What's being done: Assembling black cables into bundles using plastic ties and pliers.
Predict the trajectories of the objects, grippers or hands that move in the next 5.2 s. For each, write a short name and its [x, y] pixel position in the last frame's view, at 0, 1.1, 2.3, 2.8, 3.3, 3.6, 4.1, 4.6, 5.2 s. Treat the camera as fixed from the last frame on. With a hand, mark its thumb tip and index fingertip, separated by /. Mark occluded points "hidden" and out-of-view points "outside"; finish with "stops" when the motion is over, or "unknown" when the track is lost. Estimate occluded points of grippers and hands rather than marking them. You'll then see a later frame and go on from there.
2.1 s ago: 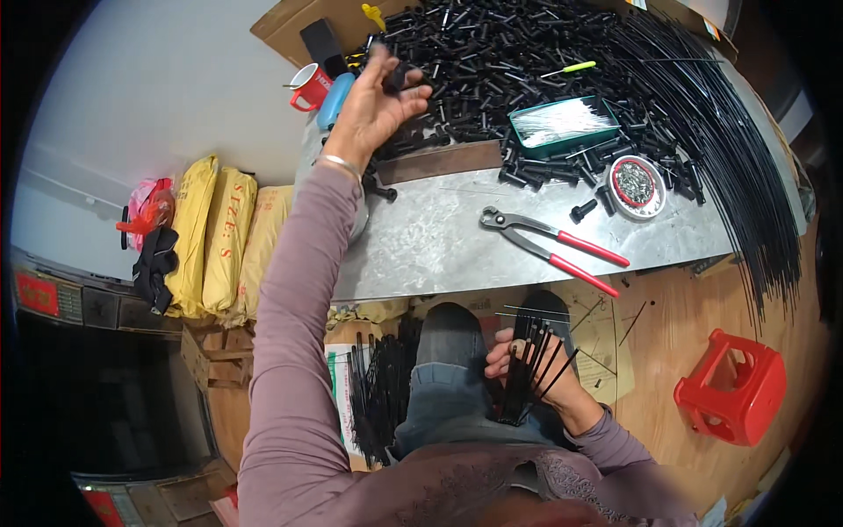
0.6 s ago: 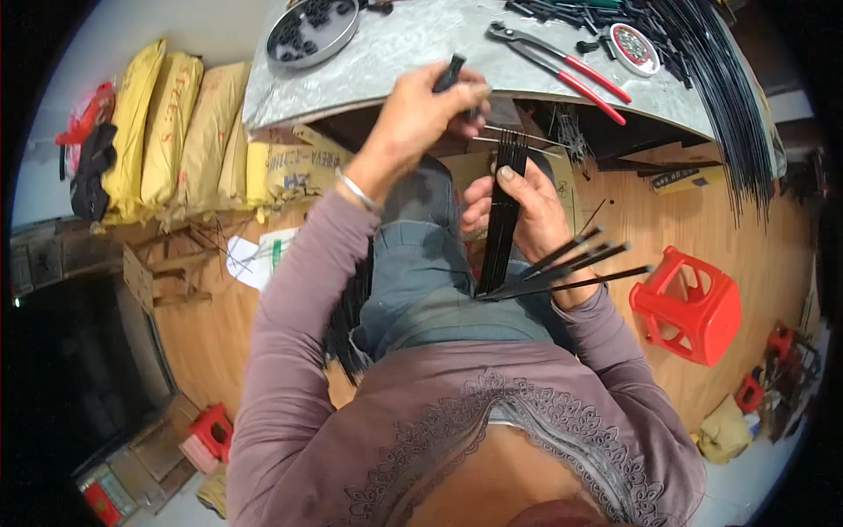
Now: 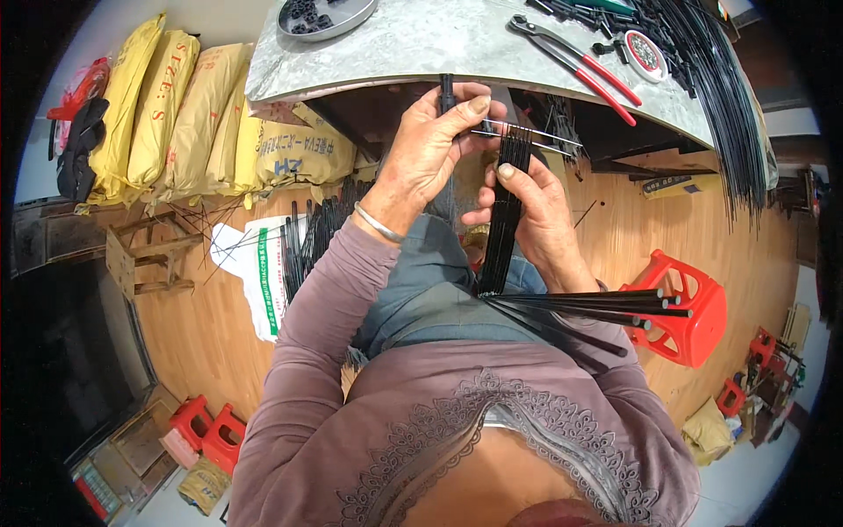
bundle of black ribs threaded with wire: [503, 217] [521, 221] [523, 220] [524, 220] [523, 221] [521, 223] [516, 221] [518, 221] [508, 221]
black plastic sleeve with flared end: [447, 95] [477, 89] [476, 86] [482, 88] [483, 86] [480, 86] [482, 85] [471, 119] [462, 123]
left hand: [480, 101]/[485, 92] [512, 102]/[512, 94] [517, 100]/[514, 96] [521, 102]/[515, 97] [524, 104]/[517, 98] [524, 102]/[516, 97] [525, 105]/[515, 101] [510, 134]/[502, 128] [497, 144]/[497, 130]
right hand: [504, 168]/[493, 158] [526, 170]/[504, 176] [530, 171]/[506, 175] [532, 168]/[507, 174] [529, 169]/[506, 175] [526, 169]/[504, 173] [516, 171]/[500, 172] [516, 170]/[508, 155] [496, 175]/[486, 184]

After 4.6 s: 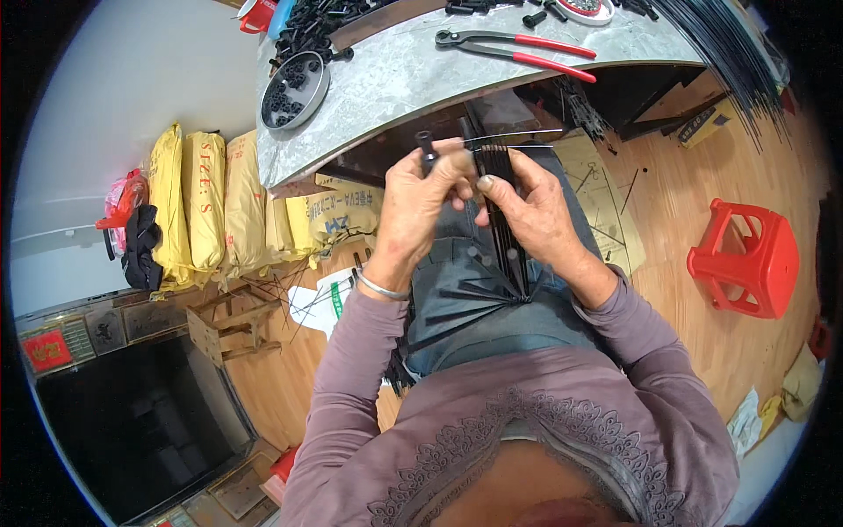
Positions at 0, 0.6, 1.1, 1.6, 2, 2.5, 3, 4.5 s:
bundle of black ribs threaded with wire: [504, 227] [497, 228] [493, 232] [496, 244] [497, 245] [499, 248] [496, 246] [491, 238]
black plastic sleeve with flared end: [427, 150] [418, 158] [413, 165] [418, 171] [419, 174] [422, 176] [437, 117] [441, 114]
short black plastic hub tube: [468, 136] [451, 141] [447, 148] [453, 154] [451, 155] [456, 155] [464, 149] hidden
left hand: [462, 151]/[463, 144] [453, 164]/[454, 150] [445, 171]/[449, 154] [448, 176]/[456, 157] [453, 180]/[460, 160] [466, 178]/[463, 169] [397, 81]/[469, 106] [437, 111]/[458, 89]
right hand: [483, 180]/[476, 168] [473, 190]/[474, 199] [471, 195]/[468, 208] [475, 202]/[473, 219] [470, 207]/[479, 220] [462, 207]/[466, 174] [466, 199]/[468, 165] [467, 172]/[466, 169]

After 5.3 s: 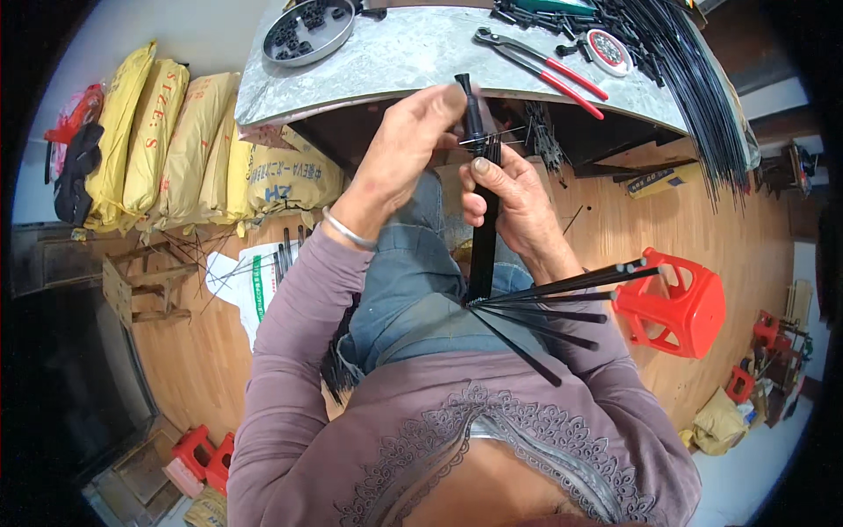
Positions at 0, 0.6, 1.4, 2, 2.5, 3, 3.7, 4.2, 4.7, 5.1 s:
bundle of black ribs threaded with wire: [485, 231] [490, 226] [499, 233] [476, 214] [486, 221] [495, 224] [499, 224] [492, 226] stops
black plastic sleeve with flared end: [470, 105] [474, 105] [495, 106] [489, 86] [490, 92] [486, 95] [492, 98] [477, 100] stops
left hand: [464, 101]/[475, 100] [483, 158]/[480, 129] [488, 155]/[490, 118] [498, 129]/[475, 101] [495, 139]/[484, 115] [491, 146]/[477, 120] [495, 147]/[480, 124] [491, 147]/[473, 123] [479, 140]/[469, 121] [482, 147]/[471, 125]
right hand: [479, 160]/[469, 157] [476, 180]/[479, 187] [498, 170]/[479, 158] [481, 145]/[485, 122] [487, 161]/[495, 157] [484, 169]/[496, 192] [494, 164]/[502, 188] [481, 166]/[484, 191] [475, 170]/[492, 196] [474, 172]/[487, 199]

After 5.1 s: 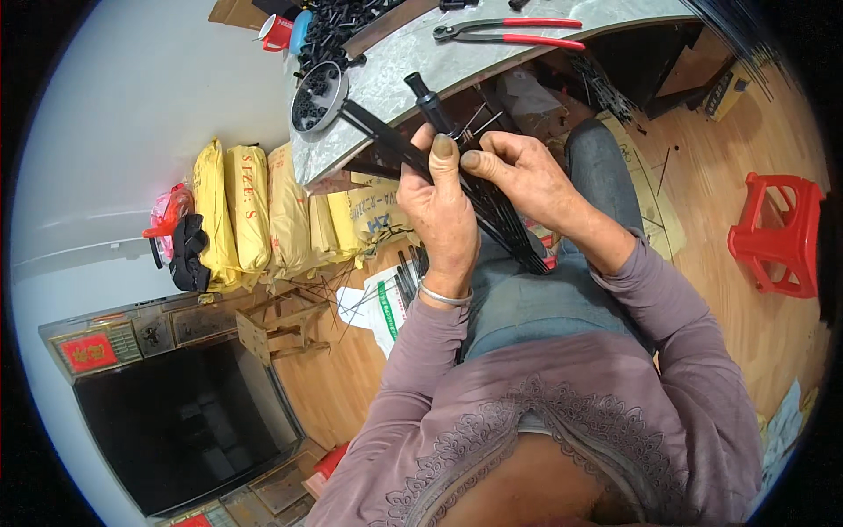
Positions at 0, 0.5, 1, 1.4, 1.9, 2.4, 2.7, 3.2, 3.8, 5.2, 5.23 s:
bundle of black ribs threaded with wire: [494, 207] [493, 207] [493, 206] [490, 206] [488, 203] [490, 199] [491, 197] [486, 200] [488, 200] [476, 193] [479, 193]
black plastic sleeve with flared end: [428, 103] [432, 101] [439, 98] [434, 100] [432, 101] [433, 90] [440, 91] [437, 94] [435, 94] [416, 98] [420, 97]
left hand: [442, 141]/[440, 124] [443, 139]/[442, 123] [451, 138]/[445, 123] [457, 137]/[454, 119] [448, 136]/[450, 117] [446, 126]/[443, 110] [446, 129]/[459, 110] [436, 128]/[461, 115] [429, 125]/[470, 110] [422, 126]/[454, 117] [421, 127]/[453, 116]
right hand: [460, 162]/[491, 180] [467, 157]/[497, 175] [467, 156]/[496, 174] [464, 159]/[498, 176] [463, 155]/[491, 172] [461, 156]/[503, 170] [464, 161]/[501, 169] [467, 153]/[496, 166] [467, 150]/[471, 137] [480, 126]/[482, 145] [480, 126]/[481, 144]

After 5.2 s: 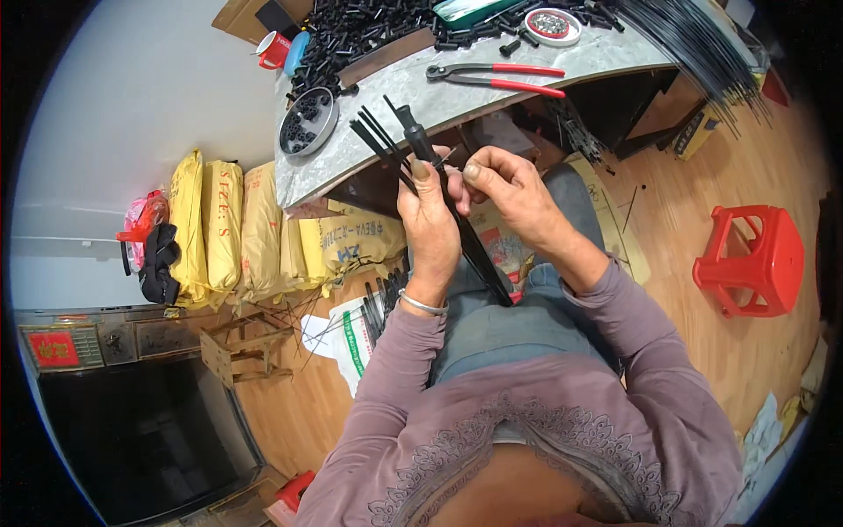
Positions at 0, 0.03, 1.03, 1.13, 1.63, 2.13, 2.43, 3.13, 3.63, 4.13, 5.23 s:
bundle of black ribs threaded with wire: [461, 227] [464, 227] [447, 228] [447, 228] [454, 228] [453, 233] [453, 231] [453, 234] [445, 234] [462, 228] [461, 225]
black plastic sleeve with flared end: [414, 133] [417, 133] [397, 139] [396, 140] [413, 134] [422, 139] [425, 140] [423, 144] [413, 147] [431, 138] [424, 132]
red-handled pliers: [491, 76] [491, 76] [512, 176] [511, 175] [529, 218] [531, 240] [531, 237] [530, 231] [518, 238] [541, 180] [526, 220]
left hand: [417, 160]/[445, 154] [417, 161]/[444, 153] [407, 157]/[438, 167] [408, 159]/[437, 167] [415, 159]/[450, 166] [423, 168]/[463, 184] [419, 169]/[464, 181] [412, 171]/[465, 183] [398, 169]/[462, 184] [422, 158]/[473, 175] [440, 143]/[456, 172]
right hand: [469, 164]/[469, 182] [470, 165]/[468, 181] [540, 180]/[540, 162] [549, 185]/[541, 162] [550, 247]/[552, 234] [562, 276]/[554, 271] [560, 249]/[560, 253] [544, 235]/[533, 255] [527, 251]/[539, 279] [578, 197]/[579, 175] [541, 241]/[553, 220]

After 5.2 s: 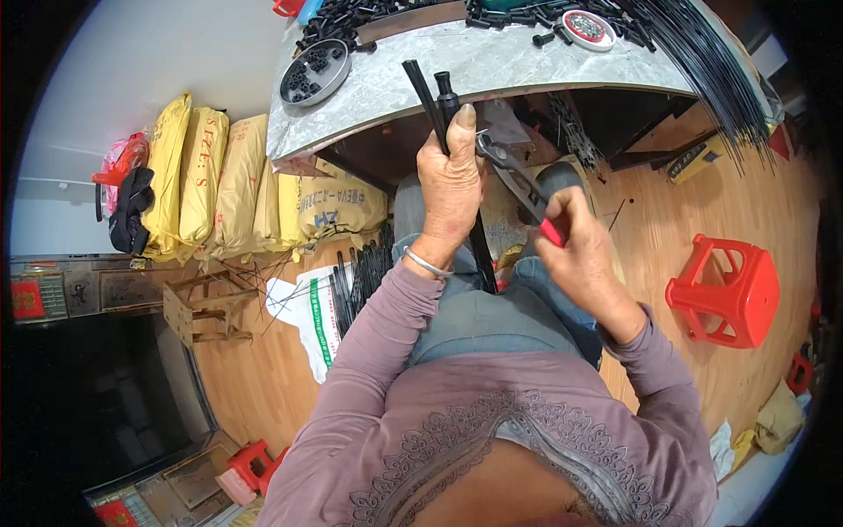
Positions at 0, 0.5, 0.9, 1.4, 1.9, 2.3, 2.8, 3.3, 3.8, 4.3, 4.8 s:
black plastic sleeve with flared end: [447, 99] [443, 101] [450, 99] [447, 106] [458, 109] [448, 110] [455, 114] [463, 112] [464, 112] [465, 111] [450, 96]
red-handled pliers: [535, 208] [559, 166] [544, 213] [548, 218] [555, 228] [545, 224] [554, 224] [564, 208] [556, 224] [550, 224] [589, 100]
left hand: [464, 112]/[469, 147] [472, 112]/[470, 149] [471, 114]/[478, 147] [433, 120]/[477, 148] [443, 128]/[483, 149] [435, 126]/[484, 148] [447, 133]/[494, 153] [467, 139]/[498, 161] [456, 129]/[503, 162] [451, 125]/[506, 162] [442, 106]/[494, 142]
right hand: [542, 233]/[559, 213] [590, 189]/[581, 165] [560, 246]/[548, 224] [560, 253]/[558, 254] [565, 266]/[564, 265] [572, 233]/[558, 259] [574, 238]/[566, 255] [576, 249]/[567, 234] [565, 239]/[538, 244] [540, 239]/[544, 269] [584, 107]/[589, 102]

